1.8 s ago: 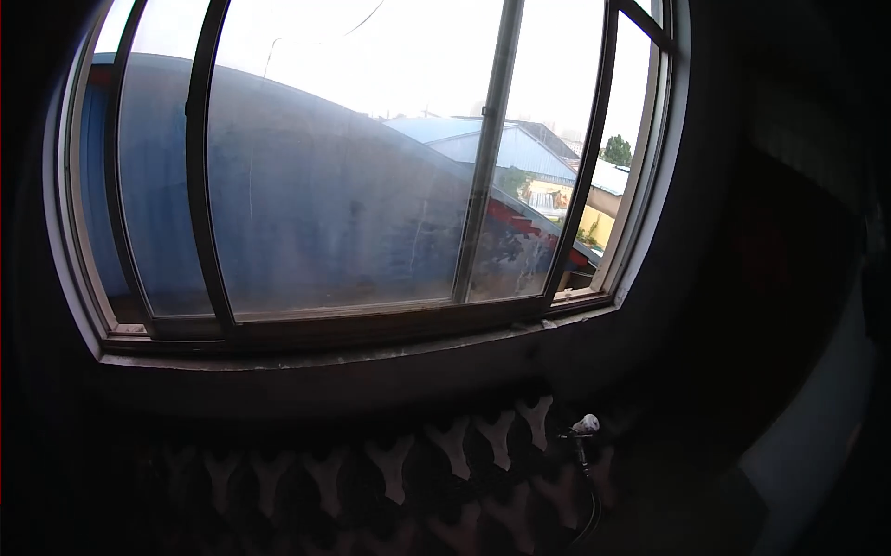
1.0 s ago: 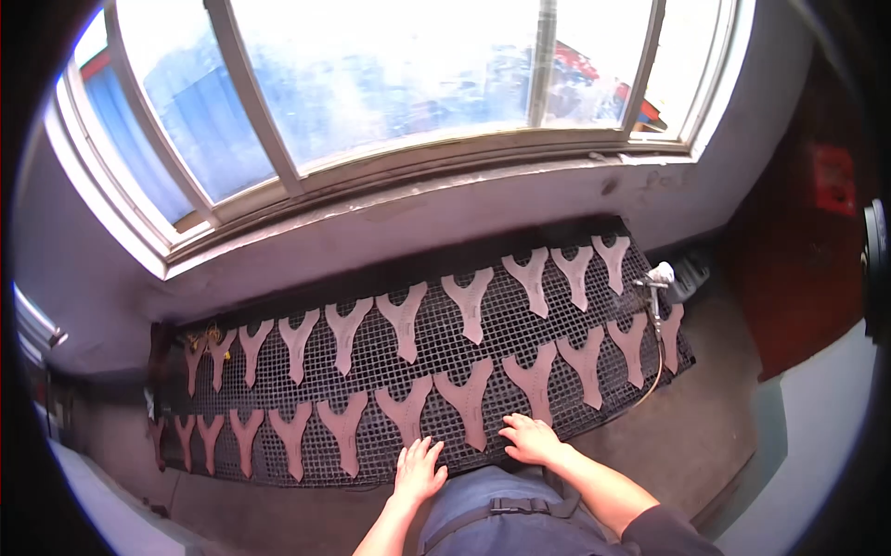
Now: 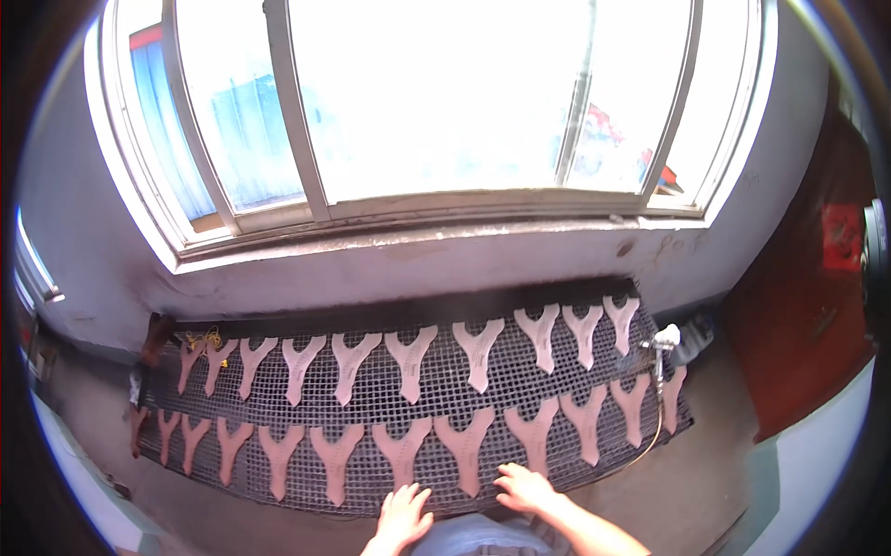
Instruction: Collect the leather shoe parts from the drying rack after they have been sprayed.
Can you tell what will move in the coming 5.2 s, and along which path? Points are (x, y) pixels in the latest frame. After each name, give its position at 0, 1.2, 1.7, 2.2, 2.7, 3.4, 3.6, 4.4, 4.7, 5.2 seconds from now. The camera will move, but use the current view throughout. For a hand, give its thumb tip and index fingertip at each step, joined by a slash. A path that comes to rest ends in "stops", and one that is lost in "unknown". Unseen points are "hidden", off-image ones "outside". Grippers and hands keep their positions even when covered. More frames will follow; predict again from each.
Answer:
left hand: (433, 516)/(427, 491) (408, 518)/(407, 493) (405, 516)/(405, 492) (403, 509)/(403, 491) unknown

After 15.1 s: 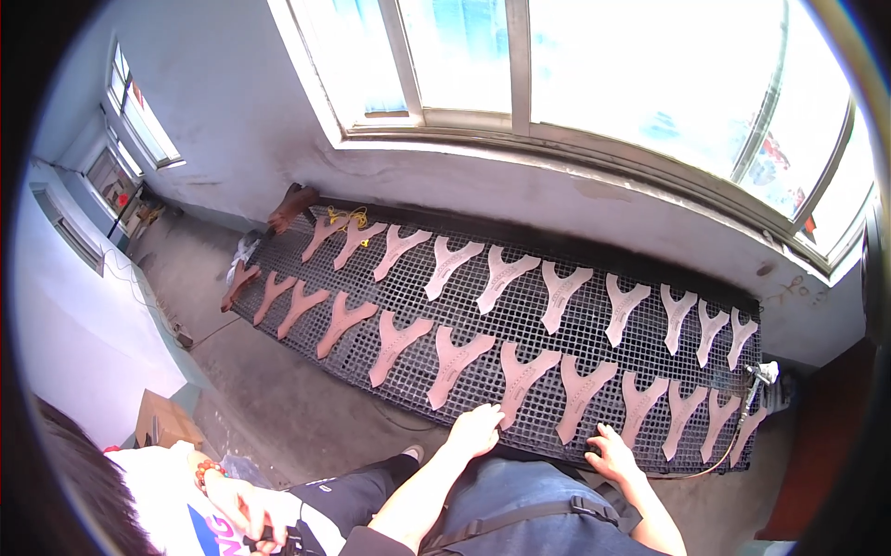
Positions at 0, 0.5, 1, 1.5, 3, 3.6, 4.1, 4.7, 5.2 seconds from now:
left hand: (494, 429)/(500, 413) (494, 428)/(500, 413) (494, 428)/(499, 412) (494, 428)/(499, 413) (514, 384)/(518, 362) (467, 375)/(472, 372) (461, 408)/(469, 398) (451, 429)/(457, 420) (458, 413)/(463, 398)

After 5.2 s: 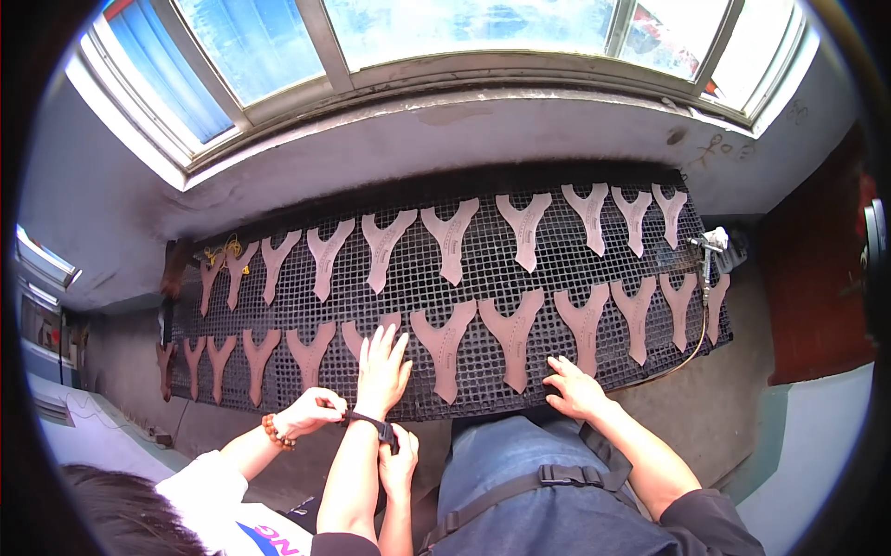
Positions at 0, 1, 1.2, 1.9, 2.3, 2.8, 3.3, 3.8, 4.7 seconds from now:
left hand: (403, 402)/(400, 386) (425, 358)/(425, 338) (424, 355)/(425, 335) (420, 345)/(420, 325) (412, 350)/(411, 331) (391, 346)/(390, 328) (387, 358)/(385, 343) (396, 365)/(399, 350) (403, 343)/(396, 325)

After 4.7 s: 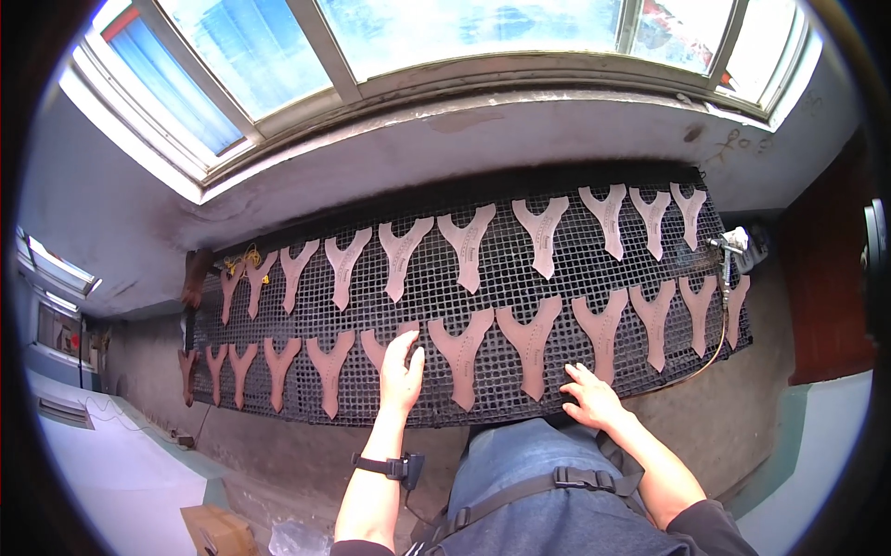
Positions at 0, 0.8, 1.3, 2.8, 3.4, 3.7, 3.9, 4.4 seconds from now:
left hand: (420, 352)/(413, 333) (407, 369)/(410, 362) (415, 389)/(410, 383) (408, 383)/(405, 386) stops
right hand: (566, 408)/(564, 389) (587, 391)/(587, 380) (603, 388)/(604, 376) (610, 389)/(612, 377) (610, 391)/(610, 379) (613, 393)/(612, 382) stops

